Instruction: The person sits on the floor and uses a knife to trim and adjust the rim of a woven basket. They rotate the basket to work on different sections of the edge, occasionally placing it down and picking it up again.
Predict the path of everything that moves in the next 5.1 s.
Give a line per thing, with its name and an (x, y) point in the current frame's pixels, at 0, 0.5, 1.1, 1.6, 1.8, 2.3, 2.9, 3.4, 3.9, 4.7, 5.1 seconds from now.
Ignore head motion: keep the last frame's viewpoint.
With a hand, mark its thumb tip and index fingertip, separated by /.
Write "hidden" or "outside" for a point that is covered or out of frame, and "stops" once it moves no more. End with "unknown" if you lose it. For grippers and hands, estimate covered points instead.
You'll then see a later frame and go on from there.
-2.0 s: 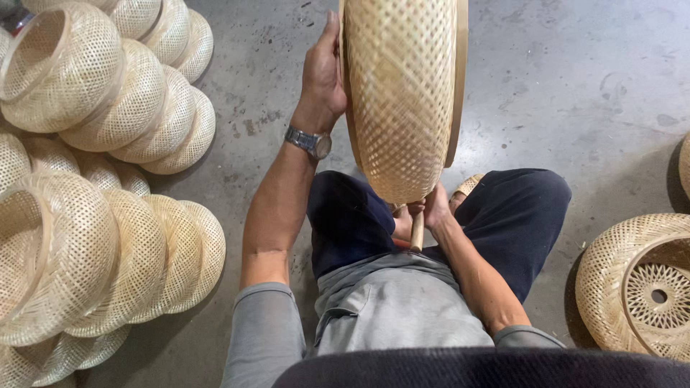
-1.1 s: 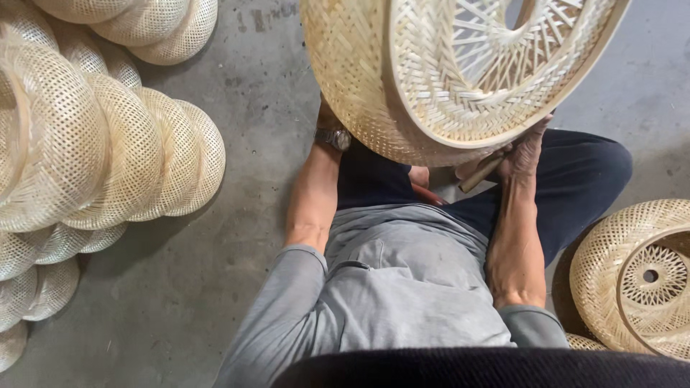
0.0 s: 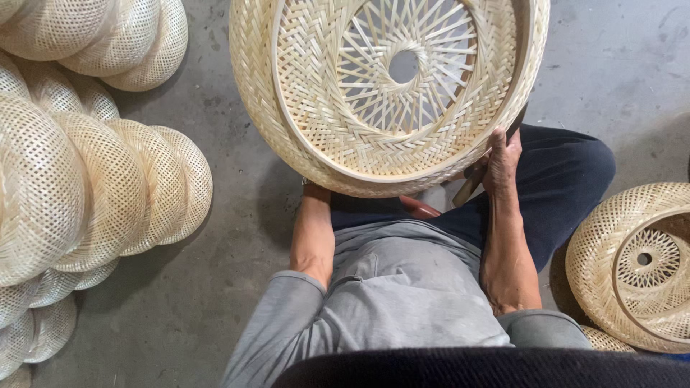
woven bamboo basket: (388, 70) (381, 69) (391, 63) (398, 55) (394, 53) (412, 70) (435, 89) (465, 99) (438, 86) (428, 78) (436, 65)
wooden-handled knife: (474, 181) (471, 184) (468, 181) (481, 162) (485, 157) (509, 134) (517, 83) (524, 132) (533, 132) (557, 131) (620, 86)
left hand: (315, 98)/(337, 77) (317, 96)/(339, 75) (319, 104)/(340, 83) (323, 87)/(343, 65) (329, 76)/(345, 56) (350, 98)/(360, 76) (361, 121)/(385, 108) (396, 8)/(439, 43) (400, 64)/(414, 67) outside outside
right hand: (499, 131)/(496, 116) (494, 131)/(490, 118) (501, 124)/(501, 107) (483, 126)/(477, 131) (490, 127)/(486, 126) (502, 106)/(493, 97) (497, 66)/(482, 71) (502, 116)/(501, 116) (548, 141)/(542, 115) (549, 73)/(560, 8) outside/(595, 29)

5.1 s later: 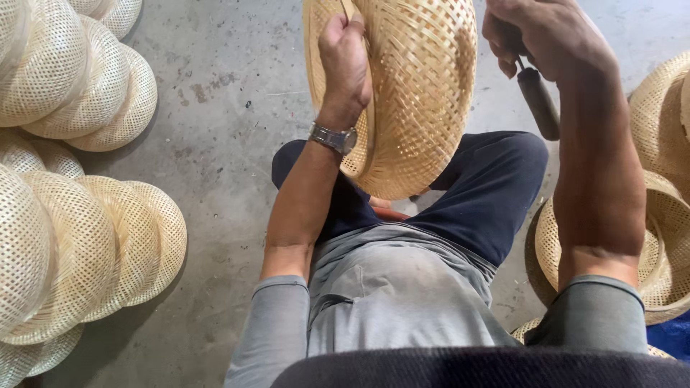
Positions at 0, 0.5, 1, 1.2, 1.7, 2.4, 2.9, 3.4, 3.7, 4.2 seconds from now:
woven bamboo basket: (394, 86) (392, 81) (389, 96) (388, 102) (393, 102) (393, 102) (388, 104) (396, 104) (399, 101) (402, 92)
wooden-handled knife: (525, 75) (489, 59) (491, 99) (491, 113) (502, 126) (470, 107) (453, 100) (457, 119) (465, 147) (462, 159)
left hand: (356, 15)/(365, 22) (359, 53)/(368, 44) (345, 84)/(355, 75) (347, 88)/(355, 80) (349, 95)/(357, 86) (343, 107)/(354, 102) (344, 139)/(353, 131) (322, 35)/(368, 47) (354, 52)/(367, 57) (383, 82)/(371, 63)
right hand: outside/(499, 40) (456, 35)/outside (458, 60)/(444, 30) (439, 109)/(429, 67) (423, 116)/(406, 86) (464, 59)/(449, 71) (433, 71)/(424, 74) (434, 109)/(432, 104) (446, 125)/(442, 118) (443, 132)/(438, 127)

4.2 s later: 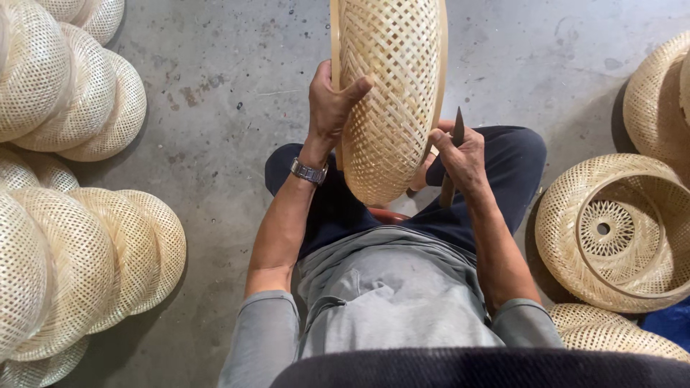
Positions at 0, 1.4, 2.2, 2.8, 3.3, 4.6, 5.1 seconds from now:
woven bamboo basket: (388, 92) (379, 93) (397, 99) (384, 84) (401, 95) (546, 141) hidden
wooden-handled knife: (454, 156) (445, 116) (465, 156) (459, 178) (506, 132) (644, 138) hidden
left hand: (366, 84)/(354, 63) (333, 131)/(345, 135) (347, 55)/(371, 61) (387, 110)/(377, 90) (412, 129)/(397, 104) (302, 110)/(290, 98) (312, 144)/(309, 140)
right hand: (433, 130)/(428, 125) (431, 87)/(418, 89) (448, 125)/(439, 124) (447, 142)/(442, 149) (488, 125)/(481, 107) (512, 112)/(526, 111) unknown

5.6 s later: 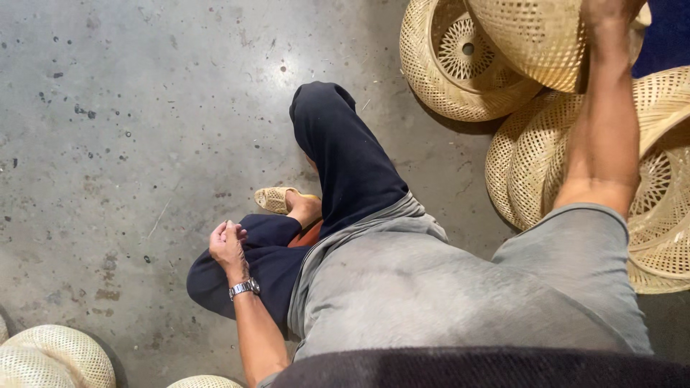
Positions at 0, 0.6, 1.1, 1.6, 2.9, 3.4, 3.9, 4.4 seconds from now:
woven bamboo basket: hidden (518, 42) (517, 48) (511, 59) (511, 59) (511, 59) (515, 53) (520, 44)
wooden-handled knife: hidden (488, 45) (485, 66) (496, 70) hidden (468, 191) (492, 68) (499, 59)
left hand: (229, 221)/(227, 219) (237, 216)/(238, 214) (243, 211)/(246, 212) (246, 210)/(249, 211) (245, 207)/(248, 208) (247, 208)/(251, 210) (247, 212)/(251, 213) (248, 216)/(252, 216)

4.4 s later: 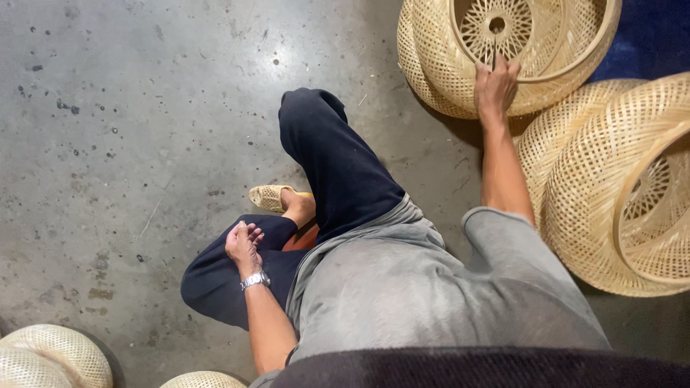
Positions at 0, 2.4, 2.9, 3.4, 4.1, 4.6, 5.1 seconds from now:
woven bamboo basket: (515, 43) hidden hidden (441, 63) stops
wooden-handled knife: (494, 56) hidden hidden (265, 128) (249, 104) (246, 146) (257, 128)
woven bamboo basket: hidden hidden hidden outside (149, 209) (199, 186) (228, 181)
right hand: (479, 59)/(487, 59) (243, 112)/(246, 110) (253, 112)/(253, 109) (252, 133)/(245, 128) (236, 114)/(227, 112) (224, 147)/(234, 152) (239, 123)/(248, 136)

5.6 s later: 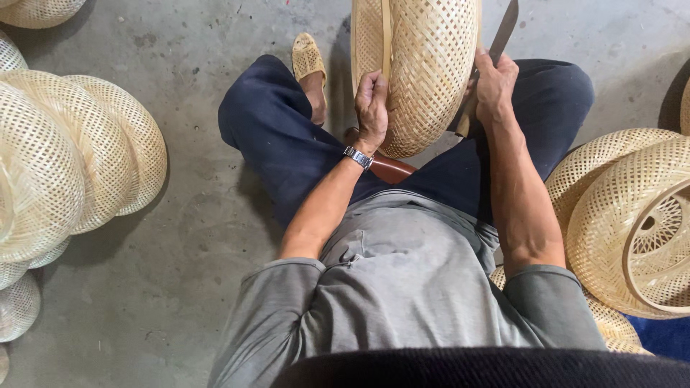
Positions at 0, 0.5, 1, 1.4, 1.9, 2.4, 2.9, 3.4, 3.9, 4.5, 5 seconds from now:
wooden-handled knife: (488, 67) hidden hidden hidden hidden (521, 57) (497, 57) (502, 63) (475, 112) (465, 127) (474, 91)
woven bamboo basket: (416, 67) (371, 23) outside outside outside outside outside outside outside outside outside
left hand: (381, 79)/(388, 76) (418, 91)/(423, 64) (450, 96)/(466, 53) (447, 122)/(458, 92) (446, 132)/(449, 102) (447, 119)/(436, 80) (415, 94)/(401, 49) (80, 110)/(56, 68) (152, 108)/(165, 52) (59, 127)/(62, 87) outside
right hand: (482, 48)/(472, 57) (486, 1)/outside outside outside outside (505, 88)/(503, 13) (474, 78)/(472, 36) (489, 78)/(486, 26) (500, 82)/(489, 38) (469, 101)/(470, 50) (455, 98)/(458, 49)

